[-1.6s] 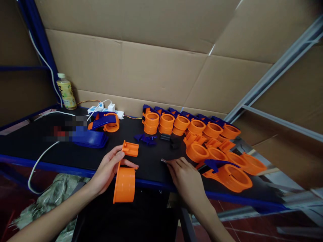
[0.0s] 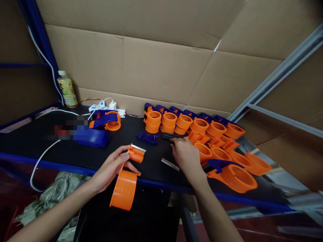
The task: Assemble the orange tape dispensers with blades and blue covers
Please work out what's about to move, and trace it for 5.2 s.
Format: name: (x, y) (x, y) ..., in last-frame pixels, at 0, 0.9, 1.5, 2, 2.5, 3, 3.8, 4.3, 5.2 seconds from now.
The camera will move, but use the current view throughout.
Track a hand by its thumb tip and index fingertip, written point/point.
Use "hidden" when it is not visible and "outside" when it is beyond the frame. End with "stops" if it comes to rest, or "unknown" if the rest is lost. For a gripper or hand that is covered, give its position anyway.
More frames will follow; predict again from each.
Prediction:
orange tape dispenser body: (126, 182) (127, 179) (128, 179) (128, 180) (126, 181) (125, 182) (115, 178) (120, 178) (119, 181)
serrated metal blade: (138, 148) (136, 144) (133, 143) (131, 144) (130, 144) (128, 144) (121, 141) (120, 141) (124, 143)
small black roller: (174, 141) (156, 147) (134, 147) (130, 148) (128, 149) (126, 150) (123, 144) (122, 144) (126, 147)
small blue plastic clip: hidden hidden hidden hidden hidden hidden (155, 137) (134, 143) (133, 148)
left hand: (130, 153)/(134, 148) (129, 152)/(132, 145) (129, 153)/(132, 145) (131, 156)/(129, 146) (133, 159)/(129, 146) (131, 158)/(129, 146) (121, 147)/(131, 152) (122, 144)/(130, 143) (126, 148)/(131, 154)
right hand: (174, 143)/(171, 141) (155, 150)/(152, 143) (141, 152)/(136, 147) (141, 156)/(133, 149) (139, 156)/(130, 150) (136, 159)/(127, 155) (159, 135)/(158, 137) (138, 142)/(136, 143) (134, 154)/(132, 142)

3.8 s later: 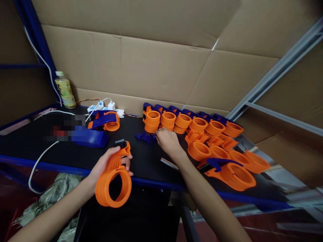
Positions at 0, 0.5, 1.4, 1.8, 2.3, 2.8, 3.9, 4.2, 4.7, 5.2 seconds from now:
orange tape dispenser body: (114, 179) (120, 178) (118, 182) (118, 185) (123, 189) (139, 193) (117, 169) (106, 173) (113, 190) (118, 191)
serrated metal blade: (120, 141) (119, 141) (123, 143) (124, 144) (126, 148) (131, 148) hidden hidden (115, 149) (117, 146)
small black roller: (122, 145) (121, 144) (124, 147) (124, 148) (126, 152) (132, 154) hidden hidden hidden hidden
small blue plastic clip: (154, 136) (133, 143) (132, 148) (133, 152) (133, 157) (143, 157) hidden hidden hidden (105, 156)
blue plastic cover: (90, 135) (90, 135) (90, 135) (90, 135) (90, 135) (90, 135) (90, 135) (90, 135) (89, 135) (95, 127)
left hand: (120, 147)/(130, 152) (121, 145)/(129, 143) (125, 148)/(130, 154) (129, 152)/(130, 156) (132, 156)/(130, 160) (123, 153)/(135, 145) (87, 138)/(114, 132) (96, 138)/(113, 136) (108, 146)/(128, 149) (107, 143)/(131, 143)
right hand: (158, 135)/(157, 136) (137, 142)/(135, 143) (133, 154)/(131, 142) (134, 158)/(132, 145) (138, 162)/(134, 152) (145, 162)/(140, 148) (126, 158)/(122, 164) (121, 119)/(122, 139) (100, 132)/(105, 132) (107, 119)/(107, 120)

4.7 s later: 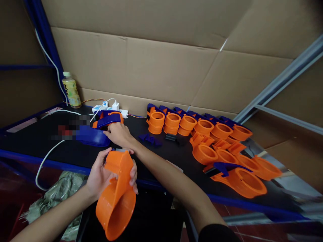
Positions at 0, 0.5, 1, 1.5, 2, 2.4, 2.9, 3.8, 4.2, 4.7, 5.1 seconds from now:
orange tape dispenser body: (118, 192) (122, 193) (141, 171) (142, 172) (138, 175) (129, 179) (127, 197) (129, 200) (129, 185) (136, 137) (138, 119)
serrated metal blade: (120, 150) (121, 147) hidden hidden hidden (112, 168) (111, 192) (115, 196) (115, 182) hidden hidden
small blue plastic clip: hidden (110, 157) (114, 152) (112, 151) (112, 154) (113, 187) (112, 219) (114, 222) (119, 204) hidden hidden
blue plastic cover: (94, 134) (100, 127) (141, 147) (141, 150) (139, 153) (145, 184) (148, 202) (149, 204) (148, 190) (136, 122) (138, 110)
left hand: (113, 147)/(133, 150) (112, 144)/(136, 144) (112, 144)/(128, 144) (117, 146)/(128, 144) (121, 153)/(121, 143) (127, 195)/(128, 154) (128, 229)/(132, 172) (131, 235)/(137, 174) (135, 211)/(133, 164) (113, 144)/(120, 138) (133, 161)/(139, 152)
right hand: (104, 132)/(110, 132) (112, 119)/(112, 120) (158, 156)/(154, 155) (162, 159)/(159, 159) (162, 169)/(157, 168) (147, 171)/(142, 161) (149, 185)/(149, 182) (152, 187)/(153, 188) (152, 175)/(146, 172) (137, 145)/(137, 127) (134, 118)/(139, 112)

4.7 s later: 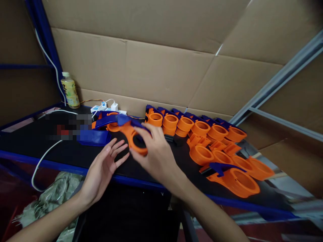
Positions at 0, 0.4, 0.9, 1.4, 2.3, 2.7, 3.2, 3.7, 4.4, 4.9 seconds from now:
orange tape dispenser body: (134, 137) (136, 120) (137, 123) (139, 126) stops
blue plastic cover: (134, 123) (136, 112) (138, 113) (140, 114) hidden hidden hidden hidden hidden hidden
orange tape dispenser with blue cover: (106, 121) (106, 121) (106, 121) (106, 121) (136, 115) (138, 116) (138, 116) (139, 116) (139, 116) (137, 115)
left hand: (111, 144)/(118, 139) (131, 162)/(137, 152) (133, 163)/(139, 154) (133, 164)/(141, 158) (135, 165)/(142, 163) (135, 165)/(142, 165) (135, 164)/(143, 166) (139, 152)/(143, 151) (138, 125)/(136, 121) (136, 125)/(133, 121)
right hand: (135, 145)/(135, 128) (133, 120)/(137, 114) (134, 122)/(138, 118) (116, 122)/(112, 115) (143, 109)/(144, 104) (143, 111)/(146, 107) (144, 111)/(146, 109) (142, 113)/(146, 111) (142, 114)/(146, 111) (139, 113)/(143, 111)

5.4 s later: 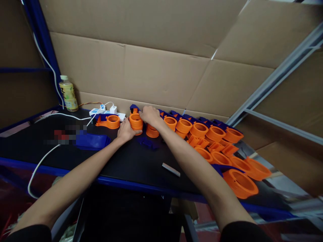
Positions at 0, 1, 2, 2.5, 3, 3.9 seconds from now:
orange tape dispenser with blue cover: (237, 182) (237, 182) (237, 182) (232, 180) (238, 181) (110, 129)
left hand: (135, 124)/(132, 120) (139, 164)/(143, 164) (140, 168)/(143, 168) (139, 168)/(142, 168) (140, 168)/(143, 168) (133, 165)/(137, 162)
right hand: (140, 111)/(144, 112) (231, 181)/(236, 158) (180, 162)/(173, 146) (239, 189)/(236, 167) (238, 185)/(241, 165) (110, 123)/(121, 121)

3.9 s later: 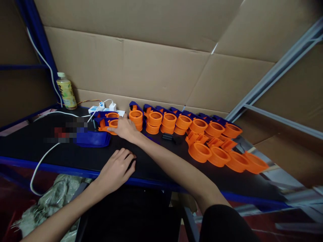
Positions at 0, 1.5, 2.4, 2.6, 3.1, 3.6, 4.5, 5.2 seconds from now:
orange tape dispenser body: (254, 163) hidden (133, 177) (135, 176) (129, 178) (130, 180) stops
serrated metal blade: (172, 165) (172, 165) (172, 165) (168, 162) (166, 161) (154, 150) (135, 144) (136, 145)
left hand: (134, 161)/(137, 158) (134, 163)/(137, 160) (130, 148)/(137, 146) (135, 146)/(139, 149) (135, 148)/(138, 153) (137, 151)/(140, 152) (135, 150)/(135, 148) (135, 150)/(136, 149)

